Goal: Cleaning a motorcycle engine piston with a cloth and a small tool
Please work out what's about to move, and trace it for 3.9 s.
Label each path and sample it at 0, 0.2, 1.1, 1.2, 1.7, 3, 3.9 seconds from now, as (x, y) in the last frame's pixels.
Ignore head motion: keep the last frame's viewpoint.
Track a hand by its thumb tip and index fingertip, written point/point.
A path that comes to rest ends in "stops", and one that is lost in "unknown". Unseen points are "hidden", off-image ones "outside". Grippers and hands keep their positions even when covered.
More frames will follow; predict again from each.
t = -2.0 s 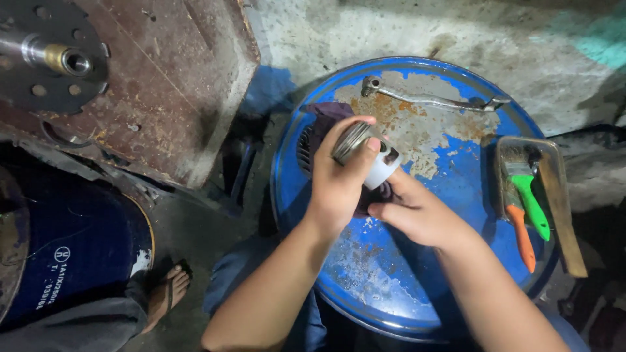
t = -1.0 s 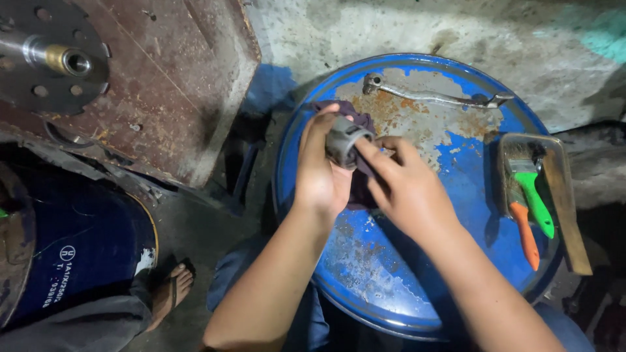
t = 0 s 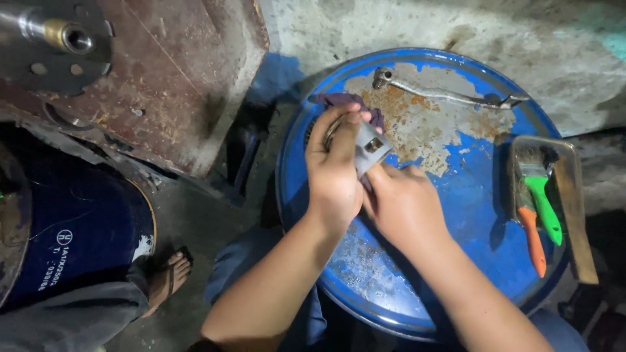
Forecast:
silver engine piston: (364, 145) (374, 154) (365, 158) (357, 157) (352, 162) (357, 159) (353, 157)
purple cloth: (366, 183) (377, 189) (367, 191) (359, 190) (353, 197) (359, 194) (352, 193)
left hand: (357, 117)/(357, 108) (373, 127)/(369, 117) (365, 132)/(363, 121) (354, 130)/(351, 121) (347, 140)/(345, 130) (357, 134)/(357, 122) (349, 131)/(352, 121)
right hand: (359, 184)/(369, 175) (369, 184)/(383, 176) (358, 185)/(371, 181) (353, 185)/(364, 177) (349, 194)/(358, 190) (355, 188)/(362, 173) (351, 193)/(358, 182)

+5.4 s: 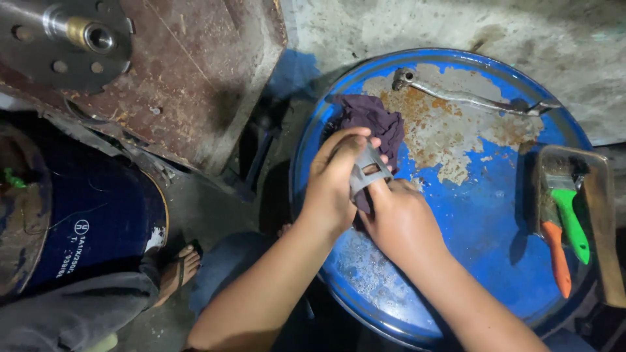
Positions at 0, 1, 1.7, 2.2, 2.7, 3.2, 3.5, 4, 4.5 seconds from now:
purple cloth: (362, 200) (367, 202) (362, 202) (356, 196) (370, 211) (363, 203) (361, 209) (360, 202) (360, 196)
left hand: (363, 142)/(367, 131) (368, 141)/(366, 131) (356, 138)/(356, 129) (348, 135)/(351, 129) (362, 149)/(360, 140) (349, 145)/(354, 137) (361, 149)/(365, 141) (356, 142)/(361, 135) (352, 130)/(356, 127)
right hand: (364, 211)/(367, 169) (369, 201)/(370, 178) (360, 205)/(363, 186) (358, 202)/(360, 182) (364, 211)/(367, 198) (371, 210)/(368, 187) (363, 212)/(366, 186) (361, 215)/(357, 172) (370, 200)/(362, 176)

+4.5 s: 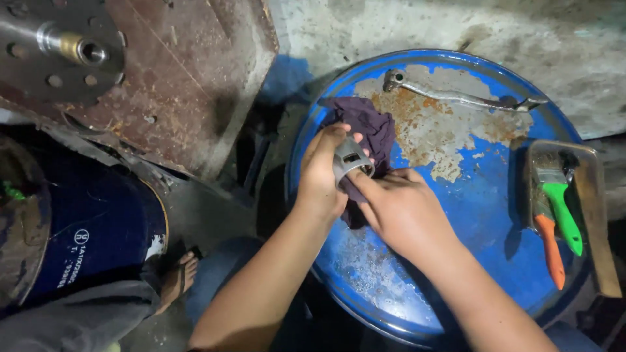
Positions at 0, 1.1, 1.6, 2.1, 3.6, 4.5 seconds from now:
silver engine piston: (350, 160) (358, 165) (360, 166) (348, 148) (358, 140) (360, 153)
purple cloth: (354, 196) (361, 194) (363, 201) (355, 189) (392, 163) (380, 163)
left hand: (344, 130)/(348, 128) (359, 136)/(360, 128) (361, 137)/(363, 137) (336, 120)/(339, 115) (353, 126)/(353, 110) (340, 137)/(368, 129)
right hand: (364, 199)/(355, 175) (359, 195)/(362, 176) (365, 195)/(362, 181) (358, 183)/(358, 173) (384, 159)/(387, 138) (375, 168)/(371, 146)

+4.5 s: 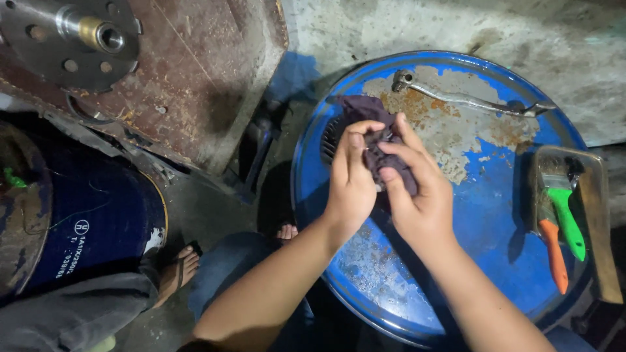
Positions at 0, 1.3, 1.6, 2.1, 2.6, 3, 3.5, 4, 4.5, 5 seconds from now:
silver engine piston: (370, 152) (391, 176) (385, 171) (390, 178) (381, 166) (409, 177) (407, 195) stops
purple cloth: (391, 162) (422, 160) (414, 174) (426, 167) (417, 162) (441, 143) (452, 170) (460, 181) stops
left hand: (351, 135)/(379, 128) (369, 152)/(395, 142) (357, 149)/(385, 139) (366, 159)/(391, 146) (357, 150)/(374, 129) (399, 197)/(402, 146) (394, 221)/(406, 173) (395, 228)/(400, 166) (404, 233)/(395, 155) (401, 227)/(397, 157)
right hand: (385, 167)/(383, 145) (424, 149)/(412, 139) (413, 172)/(405, 173) (424, 158)/(415, 143) (401, 166)/(412, 142) (461, 160)/(438, 145) (466, 204)/(450, 165) (469, 208)/(424, 165) (466, 211)/(433, 162) (465, 208)/(455, 163)

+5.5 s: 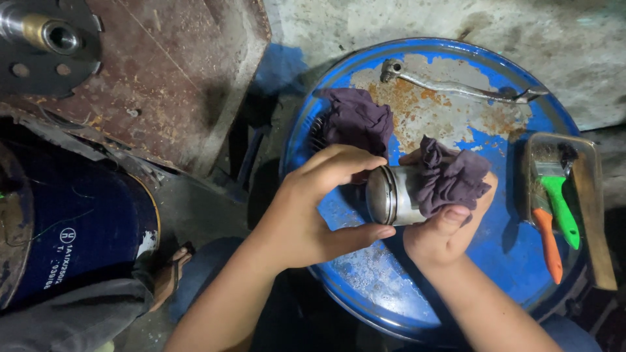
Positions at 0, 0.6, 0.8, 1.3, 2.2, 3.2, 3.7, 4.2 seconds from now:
silver engine piston: (397, 196) (392, 192) (389, 183) (386, 190) (399, 192) (397, 198) (363, 184) (368, 198)
purple cloth: (453, 180) (432, 159) (436, 159) (426, 191) (458, 170) (443, 167) (402, 163) (412, 195)
left hand: (389, 232)/(383, 162) (396, 218)/(390, 164) (386, 207)/(372, 146) (370, 196)/(373, 160) (388, 221)/(391, 163) (390, 231)/(390, 166) (330, 161)/(350, 135) (342, 168)/(367, 163)
right hand: (458, 209)/(423, 157) (445, 185)/(431, 152) (445, 189)/(436, 153) (419, 221)/(409, 179) (465, 201)/(462, 159) (459, 190)/(448, 156) (411, 173)/(396, 152) (394, 172)/(401, 181)

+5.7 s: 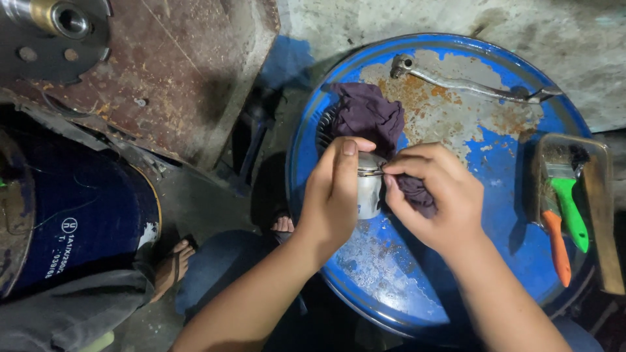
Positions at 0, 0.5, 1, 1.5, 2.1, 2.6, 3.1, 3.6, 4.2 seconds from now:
purple cloth: (415, 192) (404, 204) (406, 198) (405, 202) (419, 193) (411, 203) (417, 192) (415, 181) (428, 184)
right hand: (389, 173)/(386, 167) (379, 185)/(382, 180) (384, 179)/(388, 176) (381, 182)/(386, 177) (395, 173)/(397, 171) (383, 187)/(390, 178) (396, 171)/(399, 169) (394, 166)/(395, 161) (403, 163)/(398, 162)

